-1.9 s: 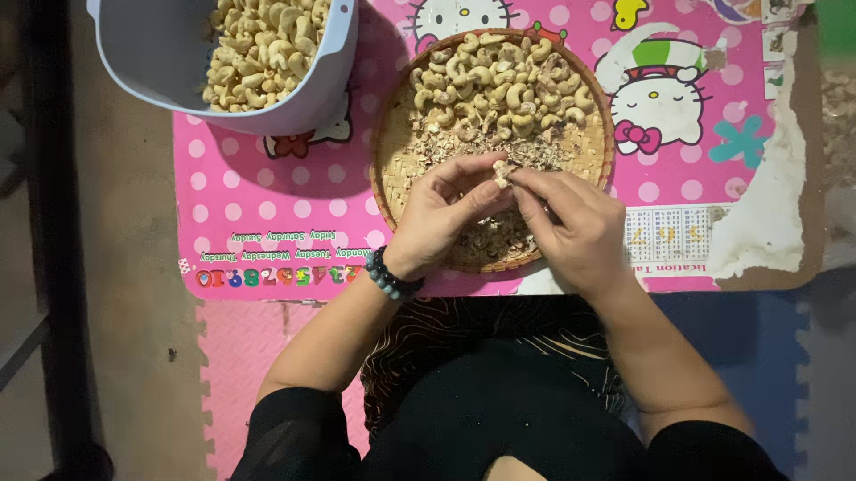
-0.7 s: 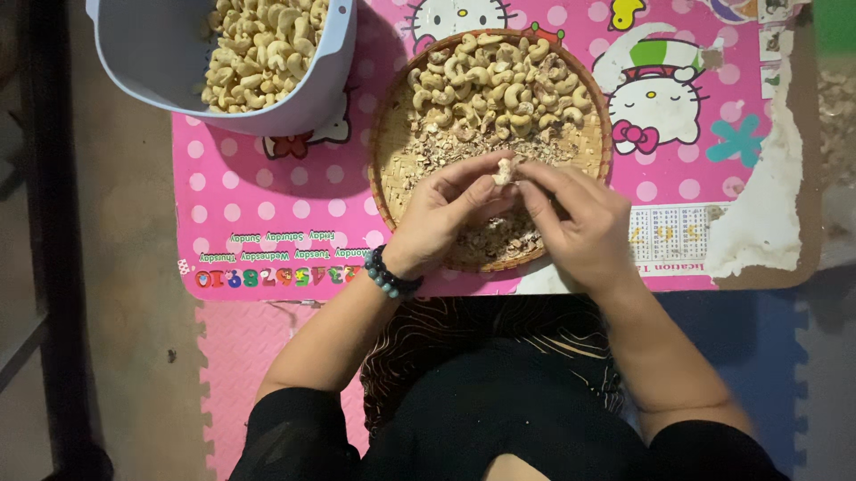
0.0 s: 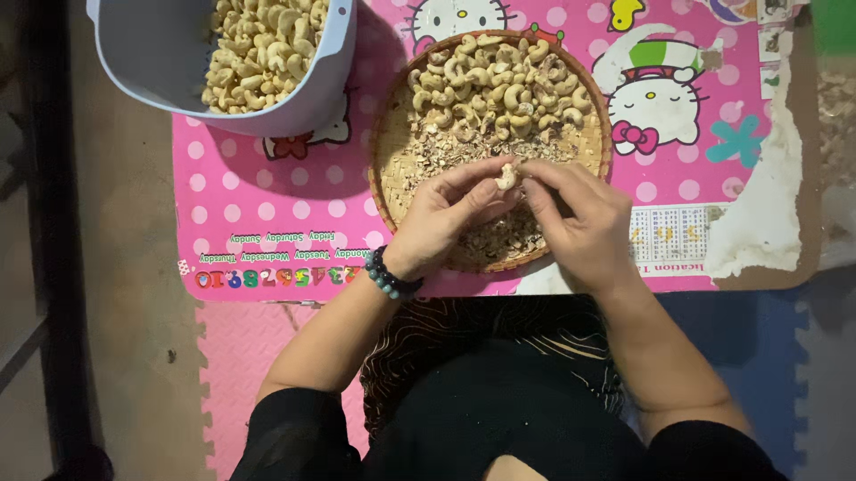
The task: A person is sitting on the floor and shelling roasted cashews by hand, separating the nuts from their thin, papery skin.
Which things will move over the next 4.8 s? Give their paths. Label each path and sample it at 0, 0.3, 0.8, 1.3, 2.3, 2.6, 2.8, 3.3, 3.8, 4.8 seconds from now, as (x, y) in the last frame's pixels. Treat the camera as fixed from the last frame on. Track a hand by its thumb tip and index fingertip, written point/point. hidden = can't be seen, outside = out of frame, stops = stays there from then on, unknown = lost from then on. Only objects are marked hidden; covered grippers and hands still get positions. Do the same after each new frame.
right hand: (528, 178)/(519, 164) (523, 183)/(515, 167) (527, 183)/(524, 167) (529, 177)/(520, 164) (527, 186)/(515, 174) (520, 185)/(512, 168) (521, 186)/(511, 168) (522, 188)/(514, 171) (524, 185)/(517, 173) (514, 195)/(508, 181)

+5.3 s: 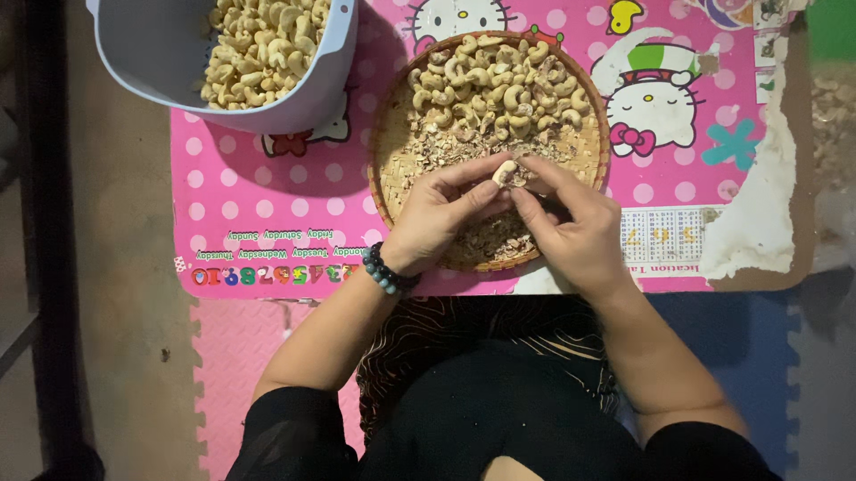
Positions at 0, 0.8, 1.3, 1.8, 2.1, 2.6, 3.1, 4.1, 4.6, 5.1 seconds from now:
right hand: (517, 188)/(520, 156) (515, 191)/(514, 166) (515, 194)/(515, 164) (517, 187)/(513, 168) (517, 195)/(518, 166) (518, 191)/(515, 164) (520, 185)/(514, 170) (516, 191)/(511, 176) (532, 181)/(524, 168) (520, 192)/(513, 180)

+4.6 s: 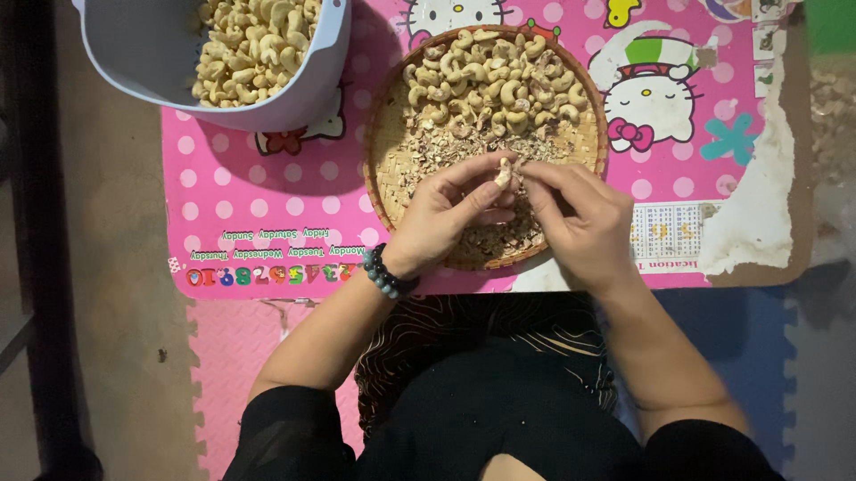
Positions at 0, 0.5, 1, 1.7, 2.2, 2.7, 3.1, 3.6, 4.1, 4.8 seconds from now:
right hand: (530, 178)/(521, 164) (517, 189)/(511, 176) (517, 188)/(515, 171) (517, 197)/(518, 173) (517, 195)/(512, 181) (523, 189)/(519, 171) (523, 189)/(516, 176) (518, 188)/(513, 171) (516, 187)/(510, 175) (512, 177)/(507, 167)

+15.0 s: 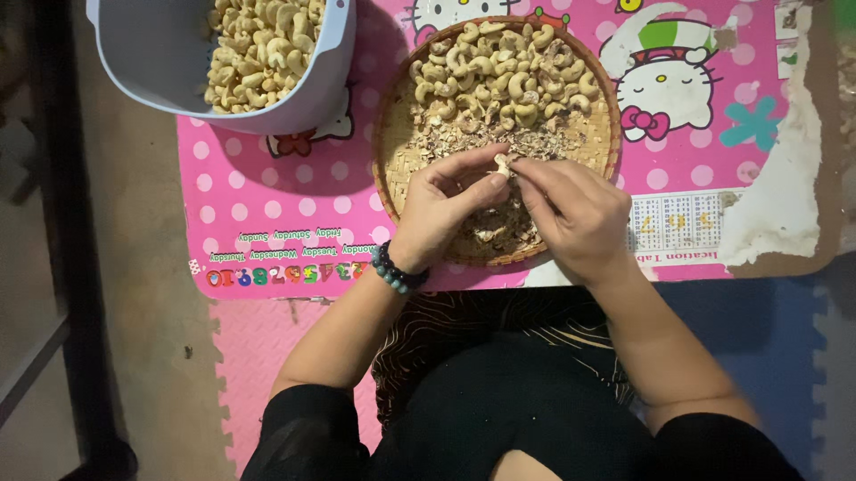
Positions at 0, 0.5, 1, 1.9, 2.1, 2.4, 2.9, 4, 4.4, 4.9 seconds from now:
left hand: (501, 181)/(498, 149) (506, 185)/(503, 153) (506, 182)/(504, 148) (500, 179)/(503, 154) (502, 182)/(505, 155) (501, 178)/(505, 151) (505, 183)/(508, 153) stops

